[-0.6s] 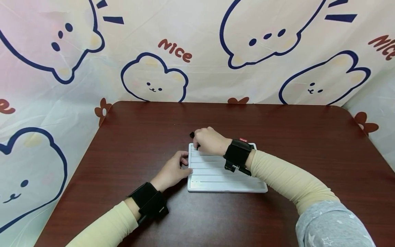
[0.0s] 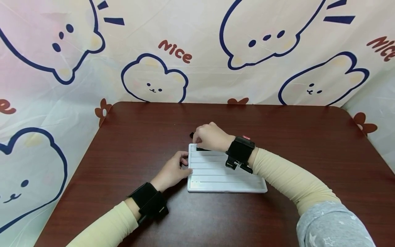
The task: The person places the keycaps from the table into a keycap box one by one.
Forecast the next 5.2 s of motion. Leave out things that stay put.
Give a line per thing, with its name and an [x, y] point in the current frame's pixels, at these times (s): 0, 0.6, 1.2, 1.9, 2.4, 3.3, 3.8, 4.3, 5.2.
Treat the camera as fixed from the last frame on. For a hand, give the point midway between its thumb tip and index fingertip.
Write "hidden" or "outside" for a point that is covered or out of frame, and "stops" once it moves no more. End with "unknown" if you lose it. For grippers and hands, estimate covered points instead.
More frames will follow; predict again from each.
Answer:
black keycap: [192, 135] [192, 135] hidden hidden [194, 134] [193, 137] [195, 139] [194, 139] [191, 144]
right hand: [203, 145] [203, 143] [196, 135] [197, 136] [200, 135] [199, 138] [201, 141] [200, 141] [196, 146]

